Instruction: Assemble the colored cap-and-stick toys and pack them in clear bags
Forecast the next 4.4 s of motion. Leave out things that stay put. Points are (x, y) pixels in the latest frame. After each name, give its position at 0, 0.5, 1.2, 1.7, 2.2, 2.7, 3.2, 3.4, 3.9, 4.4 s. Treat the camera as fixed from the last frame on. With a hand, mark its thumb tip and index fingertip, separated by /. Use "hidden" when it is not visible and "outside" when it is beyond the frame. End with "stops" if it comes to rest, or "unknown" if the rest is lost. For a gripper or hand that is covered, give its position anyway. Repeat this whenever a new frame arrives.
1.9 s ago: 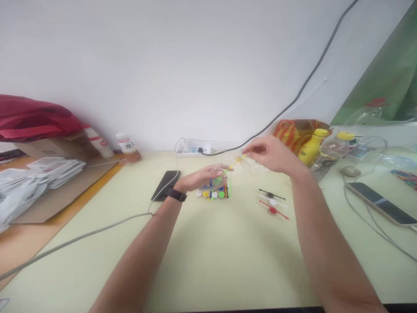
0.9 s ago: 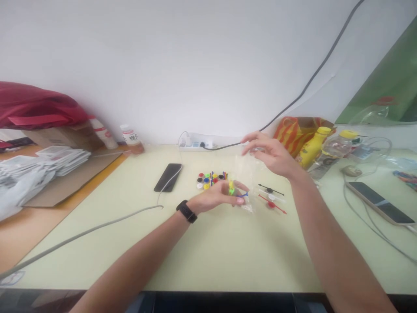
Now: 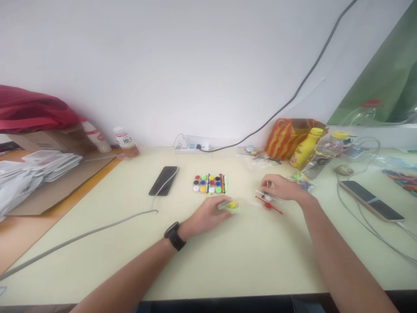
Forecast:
clear plastic bag of toys: (233, 205) (231, 199) (230, 198) (230, 198) (230, 198) (230, 198) (230, 199) (231, 201) (230, 200) (227, 192)
black cap-and-stick toy: (266, 190) (266, 189) (246, 170) (237, 183) (235, 181) (235, 171) (236, 189) (239, 193) (237, 196) (234, 191)
left hand: (236, 215)/(237, 208) (233, 210)/(232, 200) (232, 214)/(231, 201) (231, 212)/(230, 201) (231, 212)/(231, 202) (232, 212)/(232, 201) (231, 211)/(230, 200) (230, 211)/(231, 200) (230, 210)/(232, 199) (230, 206)/(227, 191)
right hand: (263, 189)/(263, 192) (273, 192)/(273, 193) (263, 173)/(258, 172) (251, 181)/(245, 190) (243, 175)/(239, 183) (246, 165)/(242, 172) (254, 183)/(251, 189) (251, 187)/(248, 192) (240, 189)/(249, 199) (242, 183)/(236, 188)

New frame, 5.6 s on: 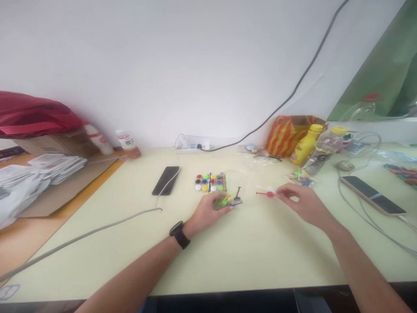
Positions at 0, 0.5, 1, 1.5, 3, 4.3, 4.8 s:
clear plastic bag of toys: (232, 195) (232, 196) (231, 198) (229, 199) (228, 196) (222, 205) (222, 207)
red and white cap-and-stick toys: (270, 192) (254, 179) (242, 185) (230, 198) hidden hidden hidden
left hand: (234, 208)/(232, 199) (234, 208)/(234, 201) (235, 209)/(233, 202) (235, 209)/(232, 198) (224, 192)/(229, 192) (221, 188)/(218, 190) (218, 188)/(217, 193)
right hand: (278, 194)/(277, 196) (278, 190)/(267, 189) (262, 197)/(248, 204) (237, 185)/(232, 190) (236, 187)/(234, 182) (231, 194)/(230, 185) (232, 194)/(228, 189)

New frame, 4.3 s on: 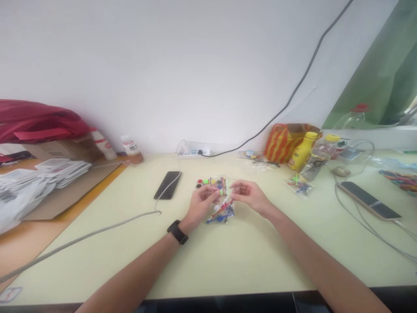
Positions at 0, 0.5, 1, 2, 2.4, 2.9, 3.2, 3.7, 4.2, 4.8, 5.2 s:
clear plastic bag of toys: (222, 209) (222, 210) (223, 209) (222, 211) (224, 218) (226, 217) (224, 216) (224, 218) (224, 210) (223, 209) (224, 205)
right hand: (231, 198)/(230, 190) (232, 198)/(228, 193) (232, 191)/(228, 188) (229, 191)/(228, 189) (226, 196)/(226, 197) (230, 194)/(231, 198) (231, 194)/(231, 196) (230, 196)/(229, 197) (233, 193)/(229, 191) (231, 191)/(230, 190) (235, 189)/(232, 188)

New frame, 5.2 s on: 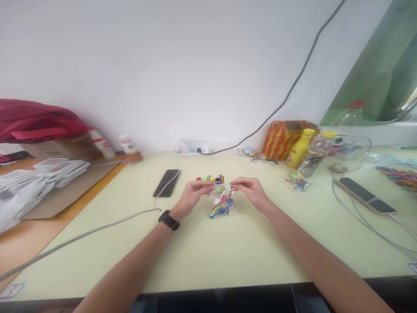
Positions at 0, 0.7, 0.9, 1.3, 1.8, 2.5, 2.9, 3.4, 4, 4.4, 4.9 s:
clear plastic bag of toys: (222, 202) (222, 203) (222, 201) (221, 203) (222, 208) (228, 212) (234, 219) (318, 195) (316, 199) (312, 194) (316, 201)
left hand: (213, 188)/(216, 185) (216, 191)/(216, 188) (214, 190)/(216, 187) (219, 192)/(219, 187) (222, 194)/(221, 197) (223, 199)/(218, 202) (226, 203)/(215, 206) (229, 203)/(226, 217) stops
right hand: (233, 186)/(231, 185) (229, 189)/(227, 186) (231, 188)/(227, 186) (226, 191)/(225, 193) (225, 195)/(227, 199) (230, 199)/(233, 202) (240, 206)/(244, 212) (329, 207)/(325, 208) (314, 209)/(311, 200) (299, 204)/(296, 189) (241, 204)/(237, 188)

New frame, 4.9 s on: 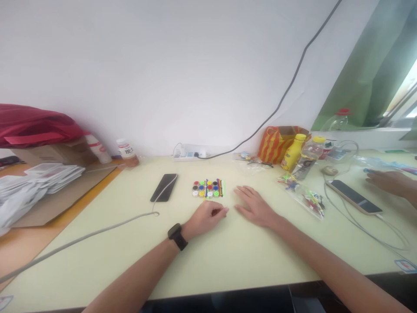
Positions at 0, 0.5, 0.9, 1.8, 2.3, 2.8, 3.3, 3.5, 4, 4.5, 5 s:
red cap: (210, 187) (210, 186) (211, 189) (218, 202) (224, 211) (218, 211) (220, 208) (220, 206) (219, 200) (217, 204) (218, 203)
red stick: (220, 187) hidden hidden hidden hidden (240, 204) (238, 196) (241, 192) stops
black cap: (215, 183) hidden hidden hidden (229, 203) (225, 209) (226, 208) (227, 207) (227, 201) stops
white cap: (210, 194) hidden hidden hidden (231, 214) (231, 219) (231, 219) (231, 219) (235, 207) (239, 198) (238, 198)
green cap: (216, 194) (216, 194) (216, 194) (216, 194) (216, 194) (216, 194) (216, 194) (216, 194) (232, 198) (247, 201) (249, 200)
blue cap: (215, 188) hidden hidden hidden (234, 209) (233, 213) (233, 213) (233, 213) (238, 204) (243, 196) (243, 196)
yellow cap: (210, 183) hidden hidden hidden (221, 206) (214, 209) (215, 207) (214, 207) (218, 204) (222, 201) (222, 200)
bunch of colored sticks: (222, 188) hidden hidden (231, 206) (237, 205) (240, 205) (238, 204) (238, 204) (237, 199) (237, 193) (234, 194)
left hand: (228, 209)/(223, 222) (206, 193)/(209, 184) (208, 195)/(211, 191) (213, 196)/(218, 189) (227, 217)/(231, 207) (227, 214)/(229, 206) (225, 212)/(228, 202) (226, 210)/(228, 203) (224, 202)/(225, 198) (226, 205)/(225, 202) (226, 206)/(224, 201)
right hand: (238, 207)/(234, 191) (210, 192)/(206, 186) (212, 193)/(207, 189) (228, 210)/(223, 209) (235, 219)/(231, 203) (234, 208)/(230, 207) (243, 197)/(236, 197) (242, 195)/(236, 194) (234, 203)/(234, 191) (238, 205)/(239, 188) (239, 202)/(239, 193)

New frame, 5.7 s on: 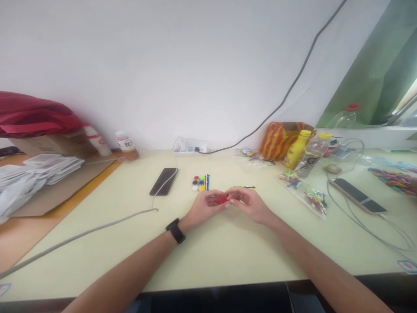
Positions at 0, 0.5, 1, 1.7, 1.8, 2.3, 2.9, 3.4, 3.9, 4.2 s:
red cap: (222, 199) (223, 199) (212, 186) (221, 198) stops
red stick: (227, 199) (226, 199) (218, 183) (225, 198) (225, 199) (227, 201) stops
left hand: (229, 206)/(230, 198) (229, 203)/(231, 198) (217, 190)/(216, 185) (223, 202)/(228, 198) (223, 202)/(229, 198) (226, 204)/(228, 203) (225, 199)/(224, 196) (225, 199)/(223, 196) (226, 202)/(226, 198) (224, 198)/(225, 196)
right hand: (231, 200)/(226, 194) (231, 199)/(229, 197) (228, 207)/(221, 201) (232, 198)/(230, 198) (232, 198)/(230, 199) (232, 198)/(231, 197) (237, 193)/(230, 185) (240, 189)/(248, 209) (229, 202)/(232, 199) (234, 198)/(232, 183)

